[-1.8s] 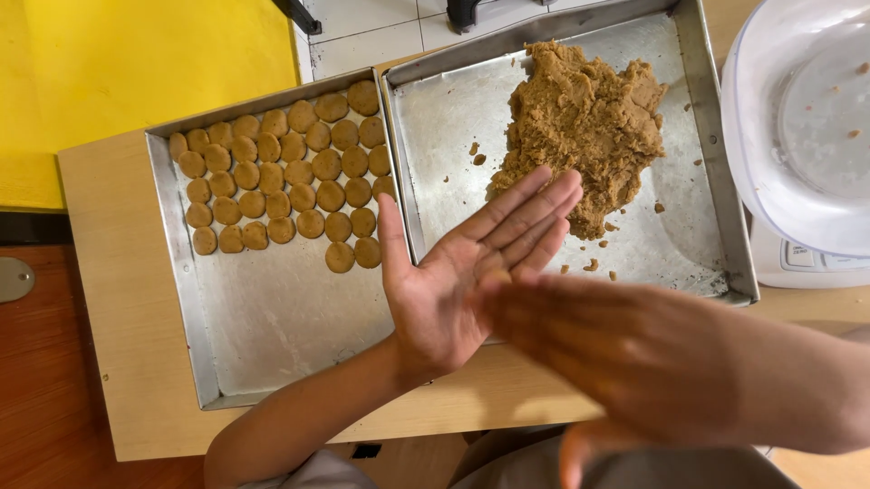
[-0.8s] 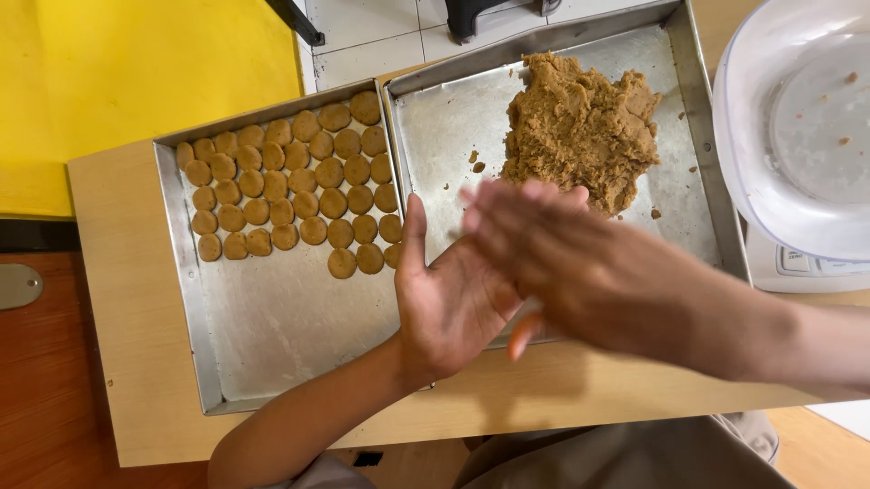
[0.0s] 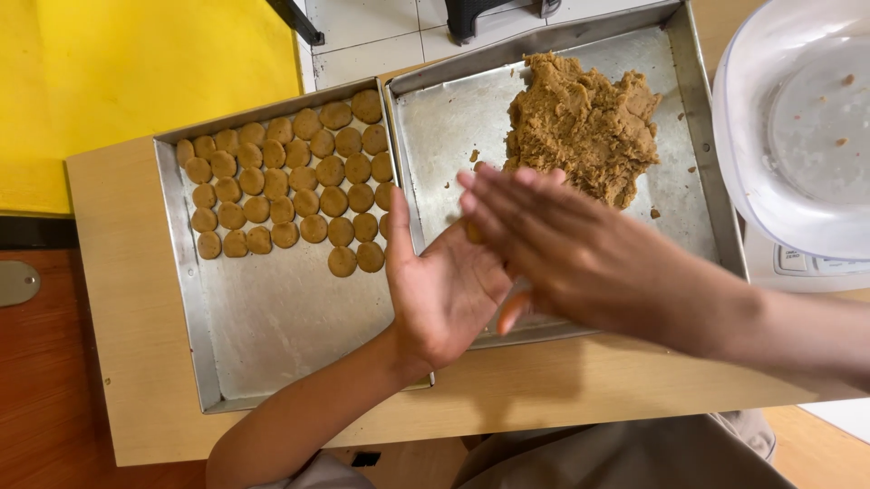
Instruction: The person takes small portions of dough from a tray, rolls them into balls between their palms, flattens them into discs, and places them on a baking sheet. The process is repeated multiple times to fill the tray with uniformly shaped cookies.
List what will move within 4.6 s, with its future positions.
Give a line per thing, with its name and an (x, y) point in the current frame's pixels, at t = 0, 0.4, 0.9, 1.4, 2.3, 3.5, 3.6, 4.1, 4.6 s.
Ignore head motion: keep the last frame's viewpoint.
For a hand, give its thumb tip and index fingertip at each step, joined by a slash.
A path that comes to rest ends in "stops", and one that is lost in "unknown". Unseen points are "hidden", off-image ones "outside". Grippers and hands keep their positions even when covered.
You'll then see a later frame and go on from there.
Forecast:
small piece of brown cookie dough: (476, 231) hidden hidden hidden hidden (488, 250) (487, 255) (486, 281) (484, 279)
left hand: (396, 189)/(523, 169) (401, 191)/(504, 179) (388, 189)/(540, 175) (385, 185)/(531, 169) (400, 191)/(558, 187) (413, 187)/(545, 182) (409, 191)/(545, 181) (415, 187)/(540, 175) (423, 188)/(526, 167)
right hand: (502, 315)/(464, 214) (507, 335)/(472, 222) (510, 406)/(448, 300) (523, 435)/(457, 286) (525, 441)/(455, 287) (506, 347)/(484, 216) (512, 413)/(458, 289) (535, 458)/(472, 316) (550, 456)/(479, 320)

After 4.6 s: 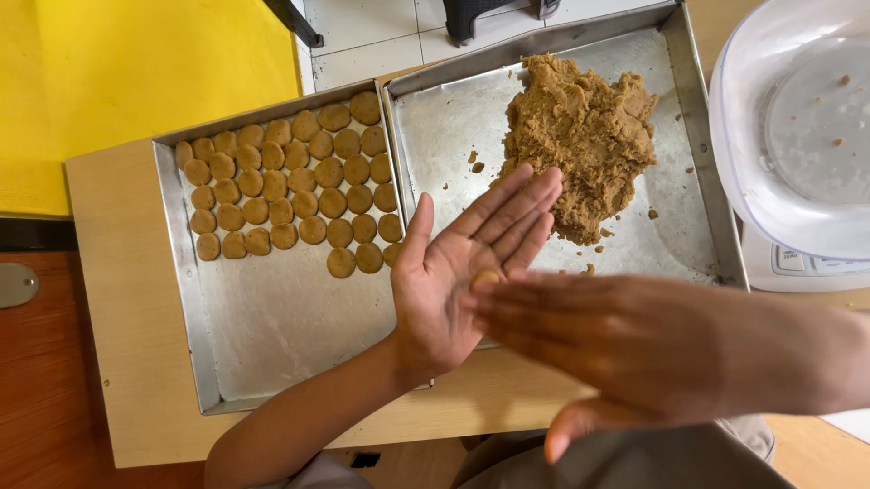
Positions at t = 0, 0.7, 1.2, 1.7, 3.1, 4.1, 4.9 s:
small piece of brown cookie dough: (485, 281) hidden hidden hidden hidden (442, 247) (443, 242)
left hand: (424, 191)/(526, 170) (433, 189)/(541, 180) (390, 192)/(520, 163) (368, 221)/(433, 124) (358, 264)/(375, 119) (338, 174)/(466, 118) (330, 178)/(460, 123)
right hand: (552, 457)/(480, 322) (527, 434)/(470, 281) (482, 384)/(427, 219) (393, 362)/(336, 197) (417, 346)/(336, 200) (502, 237)/(383, 107) (444, 357)/(388, 244)

